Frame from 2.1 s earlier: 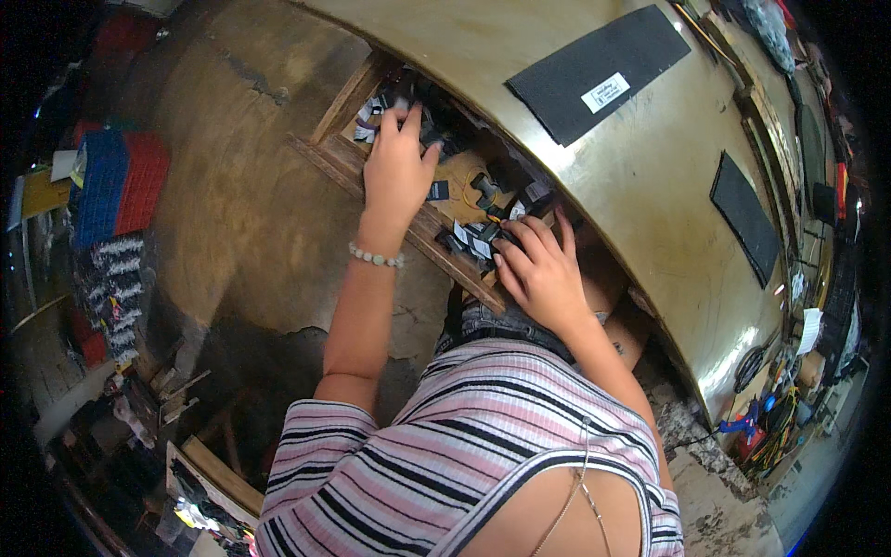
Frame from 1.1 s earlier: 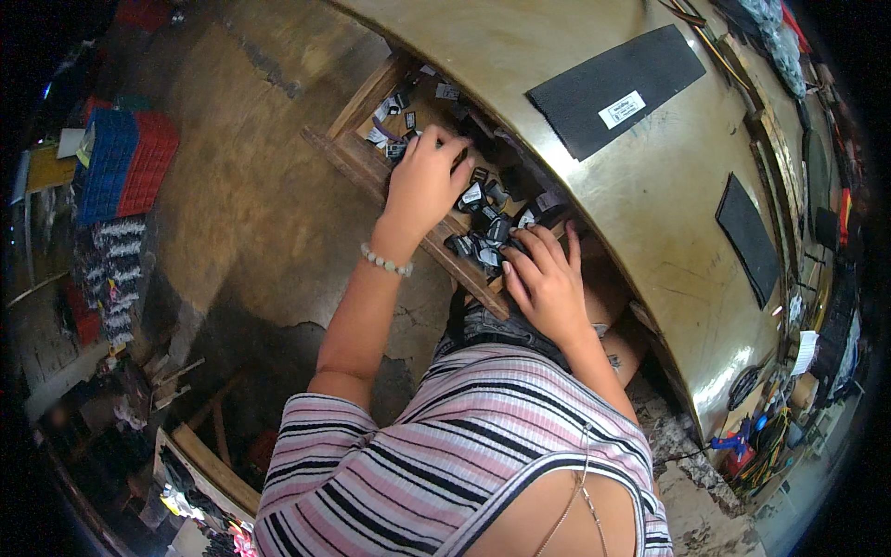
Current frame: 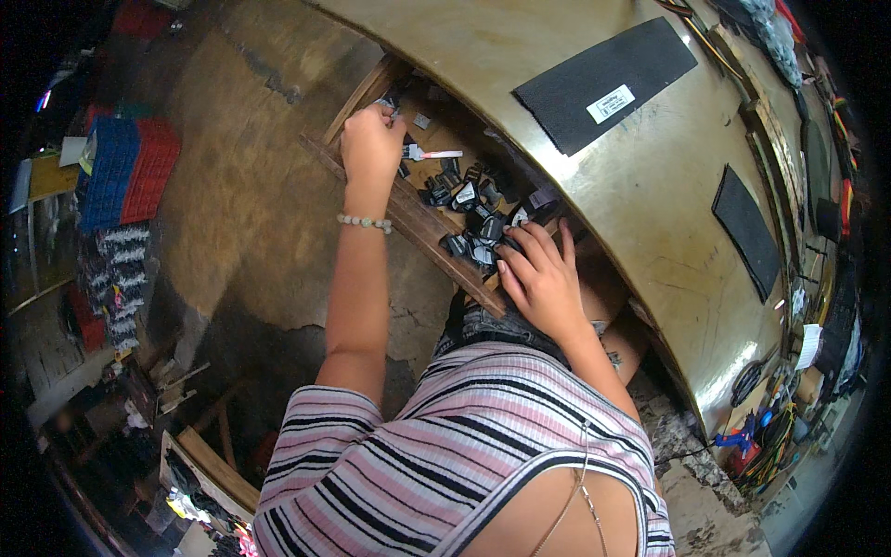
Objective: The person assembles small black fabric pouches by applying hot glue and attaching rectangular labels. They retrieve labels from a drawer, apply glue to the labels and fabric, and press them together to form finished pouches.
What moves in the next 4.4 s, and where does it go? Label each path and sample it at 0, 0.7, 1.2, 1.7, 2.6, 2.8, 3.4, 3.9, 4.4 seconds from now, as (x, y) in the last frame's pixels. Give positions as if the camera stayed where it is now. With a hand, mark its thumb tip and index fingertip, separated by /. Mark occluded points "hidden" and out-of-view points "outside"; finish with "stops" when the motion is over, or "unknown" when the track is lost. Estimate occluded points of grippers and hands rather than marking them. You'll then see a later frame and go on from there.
wooden drawer of labels: (436, 167) (436, 167) (436, 167) (436, 167) (436, 167) (436, 167) (436, 167) (436, 167) (408, 182)
small black label: hidden hidden hidden hidden (504, 289) (511, 287) (414, 243) (406, 254) hidden
bunch of black and white labels: (473, 199) (473, 199) (473, 199) (473, 199) (473, 199) (473, 199) (468, 212) (441, 169) (441, 169)
left hand: (397, 119)/(384, 111) (487, 232)/(486, 225) (392, 163)/(385, 163) (372, 155)/(361, 150) (491, 302)/(492, 294) (491, 304)/(492, 294) (413, 244)/(421, 248) (401, 229)/(408, 253) (381, 213)/(398, 206)

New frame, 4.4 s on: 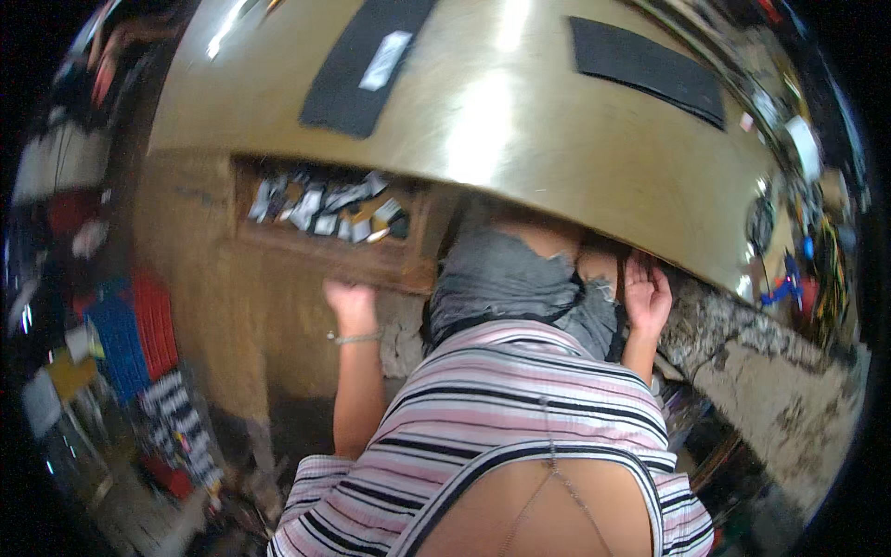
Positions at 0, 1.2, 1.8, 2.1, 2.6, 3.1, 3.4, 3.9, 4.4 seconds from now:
light blue Cinnamoroll notebook: hidden (688, 309) (694, 314) (679, 297) (732, 296) (738, 307) (749, 251) (688, 325) (665, 324)
bunch of black labels: hidden hidden hidden hidden (716, 329) (716, 329) (716, 329) (716, 329) (696, 306)
left hand: (324, 262)/(335, 248) (628, 317)/(634, 303) (669, 312)/(659, 297) (654, 322)/(672, 305) (719, 285)/(725, 269) (709, 288)/(725, 283) (710, 257)/(703, 241) (621, 326)/(655, 327) (598, 344)/(630, 346)
right hand: (657, 270)/(650, 256) (699, 374)/(707, 369) (685, 343)/(680, 342) (671, 339)/(667, 333) (701, 338)/(699, 326) (655, 300)/(666, 290) (652, 332)/(657, 316) (606, 347)/(607, 321) (675, 306)/(682, 294)

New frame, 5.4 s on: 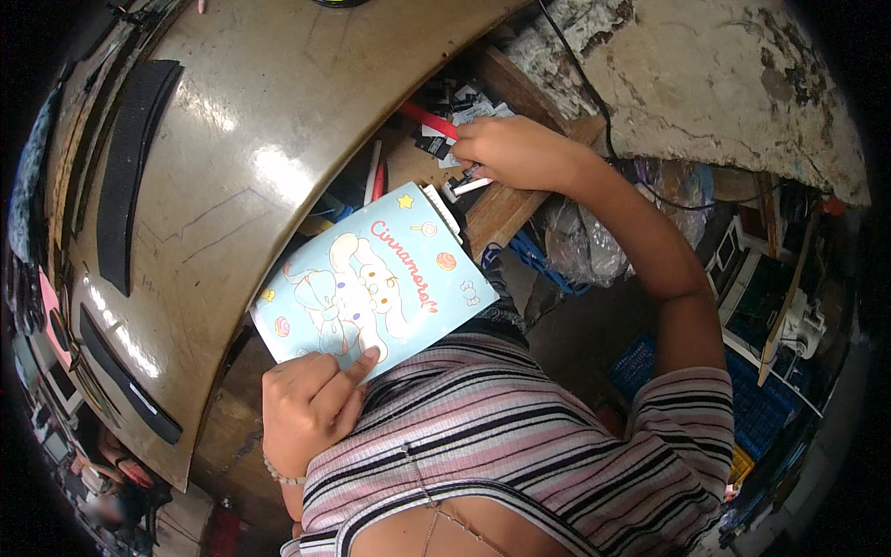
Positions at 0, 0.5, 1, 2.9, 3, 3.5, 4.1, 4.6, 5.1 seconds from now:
light blue Cinnamoroll notebook: (373, 283) (373, 282) (392, 249) (379, 232) stops
flat red strip: (429, 120) (456, 105) stops
bunch of black labels: (459, 111) (459, 111) (459, 111) (459, 111) (459, 111) (459, 111) (479, 118) (514, 119) (496, 130)
left hand: (354, 387)/(372, 354) (356, 388)/(372, 355) (411, 346)/(407, 313) (379, 291)/(370, 295) stops
right hand: (477, 173)/(473, 162) (485, 156)/(458, 136) (508, 171)/(498, 150) (501, 136)/(500, 123) (479, 126)/(475, 110) (508, 134)/(507, 129) (483, 125)/(473, 106) (520, 147)/(495, 107) (499, 155)/(481, 116)

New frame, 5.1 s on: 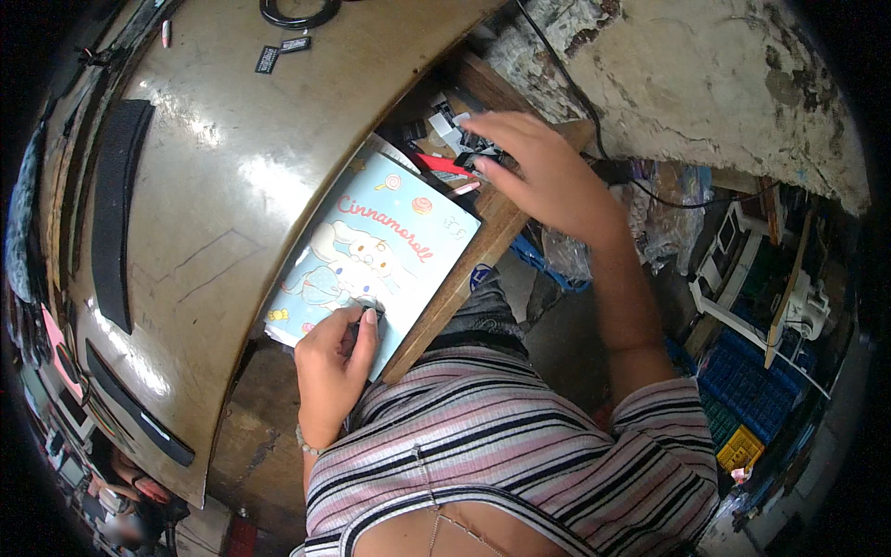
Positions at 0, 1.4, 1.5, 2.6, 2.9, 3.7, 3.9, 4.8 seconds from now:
light blue Cinnamoroll notebook: (369, 258) (370, 258) (371, 258) (369, 257) (369, 258) (368, 259) (368, 258) (371, 213)
bunch of black labels: (477, 146) (458, 117) (460, 115) (464, 123) (464, 123) (462, 137) (462, 134) (487, 159)
left hand: (371, 316)/(361, 318) (370, 319)/(360, 321) (370, 318)/(360, 320) (369, 316)/(361, 317) (371, 318)/(362, 319) (373, 318)/(365, 319) (373, 319)/(364, 319) (325, 337)/(319, 338)
right hand: (484, 168)/(463, 128) (466, 95)/(445, 80) (474, 97)/(453, 81) (450, 173)/(454, 146) (449, 124)/(454, 117) (483, 151)/(465, 113) (478, 144)/(465, 107) (406, 110)/(396, 107)

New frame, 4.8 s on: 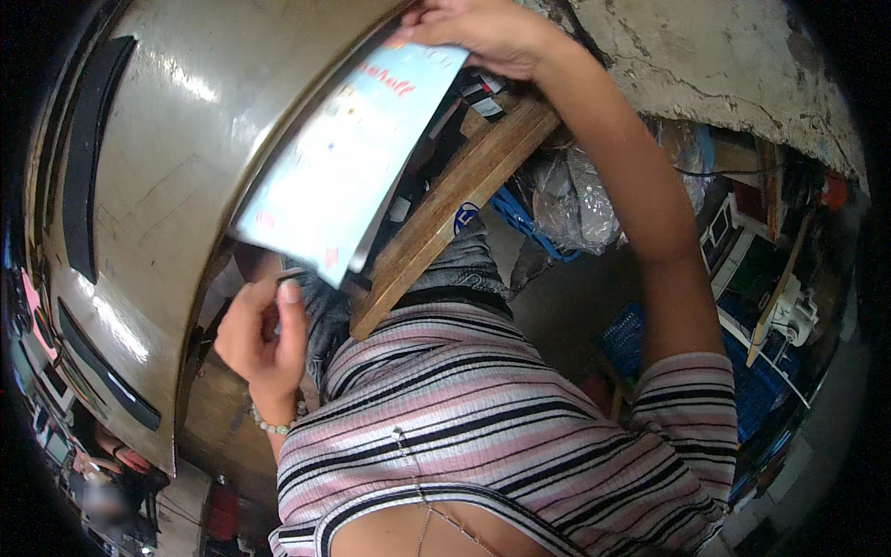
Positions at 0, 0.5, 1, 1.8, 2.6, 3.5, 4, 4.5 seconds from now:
wooden drawer with blue cord handle: (425, 174) (425, 174) (425, 174) (425, 174) (425, 174) (425, 174) (387, 106) hidden
light blue Cinnamoroll notebook: (348, 146) (421, 81) (397, 81) (392, 113) (376, 106) (376, 106) (376, 106) hidden
small black label: hidden hidden hidden hidden (331, 259) (286, 292) (263, 285) hidden
small black label: hidden hidden hidden hidden (320, 295) (283, 297) hidden hidden
left hand: (286, 280)/(280, 281) (341, 278)/(331, 277) (345, 168)/(348, 147) (295, 298)/(293, 289) (262, 265)/(340, 262) (248, 301)/(283, 223) (233, 296)/(257, 225) (223, 14)/outside
right hand: (396, 41)/(385, 39) outside outside (479, 43)/(476, 30) (329, 263)/(324, 240) (417, 229)/(412, 202) (380, 165)/(401, 97) (367, 136)/(368, 80)

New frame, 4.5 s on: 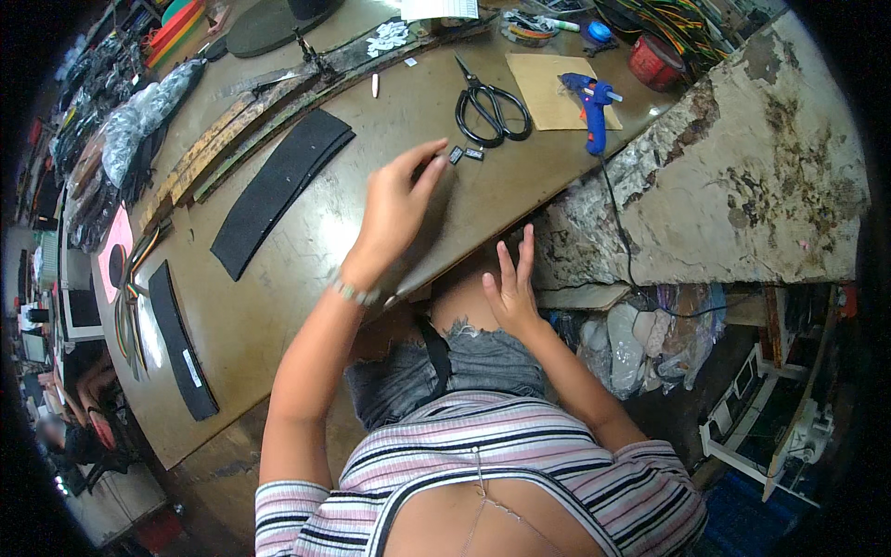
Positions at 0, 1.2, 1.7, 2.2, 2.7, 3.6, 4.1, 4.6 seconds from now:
black fabric piece with white label: (178, 341) (178, 341) (143, 352) (315, 257) (307, 262) stops
blue hot glue gun: (593, 103) (593, 103) (593, 103) (593, 103) (594, 100) (598, 107) (535, 174) (460, 241)
small black label: (455, 155) (455, 155) (455, 155) (455, 155) (459, 155) (427, 190) (409, 212) (393, 218)
left hand: (441, 170)/(438, 146) (212, 346)/(188, 344) (157, 372)/(140, 351) (301, 329)/(293, 284) (456, 169)/(460, 149) (480, 259)/(490, 222) (407, 222)/(401, 203) (391, 235)/(355, 193)
right hand: (483, 279)/(497, 244) (460, 178)/(456, 132) (453, 175)/(451, 128) (573, 195)/(581, 166) (588, 113)/(610, 104) (588, 114)/(609, 112) (529, 200)/(557, 163) (459, 278)/(486, 225)

